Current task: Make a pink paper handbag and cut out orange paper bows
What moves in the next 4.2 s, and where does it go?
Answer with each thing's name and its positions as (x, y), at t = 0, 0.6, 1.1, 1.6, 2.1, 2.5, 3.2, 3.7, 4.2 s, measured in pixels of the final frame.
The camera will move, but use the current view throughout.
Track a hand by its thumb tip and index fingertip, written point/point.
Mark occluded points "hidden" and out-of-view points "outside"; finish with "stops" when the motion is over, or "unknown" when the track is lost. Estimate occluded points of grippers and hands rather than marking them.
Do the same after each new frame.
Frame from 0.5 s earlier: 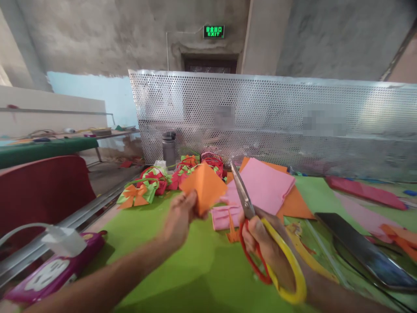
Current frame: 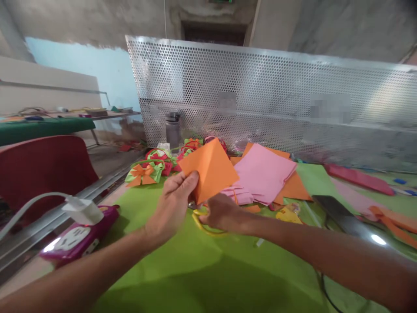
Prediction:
red and yellow handled scissors: (203, 217) (183, 192) stops
small orange paper square: (215, 185) (219, 208) (237, 219) (230, 240) (224, 242) stops
right hand: (197, 213)/(200, 205) (238, 184)/(227, 196) (243, 214)/(241, 214) (247, 245)/(238, 253) (236, 252)/(241, 267) (234, 241)/(231, 241) stops

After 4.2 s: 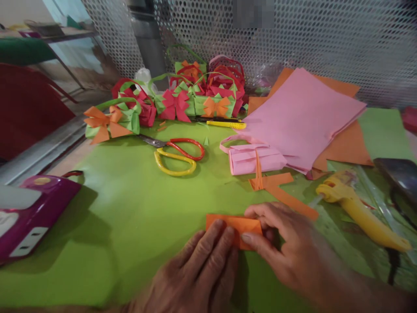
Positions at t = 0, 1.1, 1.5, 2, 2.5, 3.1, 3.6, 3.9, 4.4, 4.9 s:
left hand: (224, 287)/(239, 255) (223, 280)/(234, 246) (225, 280)/(233, 247) (226, 270)/(234, 245) (236, 271)/(238, 237) (229, 269)/(243, 245) (230, 280)/(243, 246) (205, 277)/(214, 241) outside/(237, 241) outside/(243, 246)
right hand: (251, 227)/(245, 221) (249, 225)/(248, 223) (252, 226)/(250, 220) (260, 228)/(254, 219) (263, 230)/(252, 223) (269, 243)/(247, 228) (269, 247)/(245, 226) (270, 246)/(245, 223) (268, 245)/(250, 236) unknown

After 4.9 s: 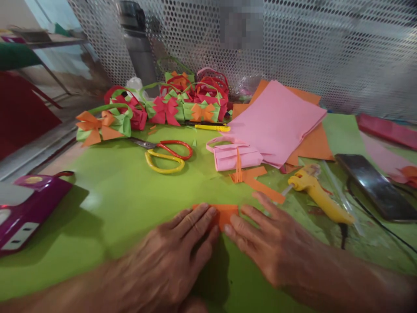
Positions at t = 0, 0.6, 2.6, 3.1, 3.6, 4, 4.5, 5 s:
small orange paper square: (220, 217) (221, 217) (230, 205) (301, 216) (256, 204) (261, 188) stops
left hand: (211, 310)/(223, 228) outside/(222, 235) (215, 204)/(213, 209) (266, 163)/(280, 137) (255, 185)/(267, 186) (257, 193)/(268, 191) (264, 200)/(268, 195) (256, 195)/(262, 206)

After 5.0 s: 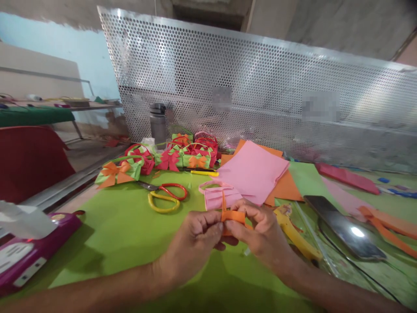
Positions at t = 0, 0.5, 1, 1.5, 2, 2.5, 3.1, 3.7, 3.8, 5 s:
small orange paper square: (233, 221) (232, 232) (229, 229) (228, 224) (229, 228) (228, 226) (226, 220) (223, 239) (224, 240) (226, 254)
left hand: (231, 226)/(238, 236) (230, 233)/(238, 226) (227, 225)/(227, 233) (230, 227)/(220, 236) (226, 219)/(216, 236) (226, 224)/(220, 238) (222, 217)/(218, 232) (219, 233)/(216, 245) (220, 233)/(217, 247) (216, 250)/(220, 262)
right hand: (230, 222)/(240, 230) (232, 225)/(233, 232) (230, 219)/(233, 228) (233, 217)/(234, 224) (233, 218)/(237, 228) (234, 219)/(238, 229) (232, 218)/(239, 227) (235, 228)/(233, 239) (236, 228)/(235, 240) (233, 247)/(233, 261)

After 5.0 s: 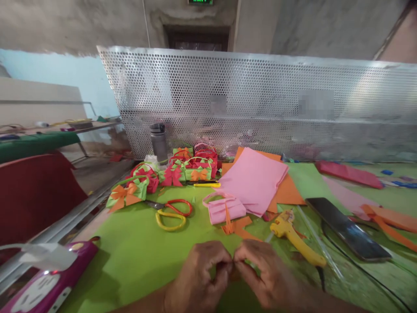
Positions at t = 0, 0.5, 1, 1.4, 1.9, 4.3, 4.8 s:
red and yellow handled scissors: (169, 210) (169, 210) (169, 210) (169, 210) (169, 210) (255, 221) (262, 218)
small orange paper square: (233, 270) (240, 244) (232, 252) (229, 230) (225, 233) (192, 199) (223, 183)
left hand: (224, 266)/(228, 278) (217, 239)/(220, 250) (232, 248)/(230, 268) (230, 234)/(227, 245) (228, 238)/(224, 246) (193, 199)/(190, 207) (226, 183)/(220, 186)
right hand: (239, 262)/(240, 276) (253, 231)/(254, 242) (241, 243)/(242, 254) (235, 232)/(243, 247) (234, 240)/(244, 252) (239, 228)/(232, 205) (268, 240)/(244, 214)

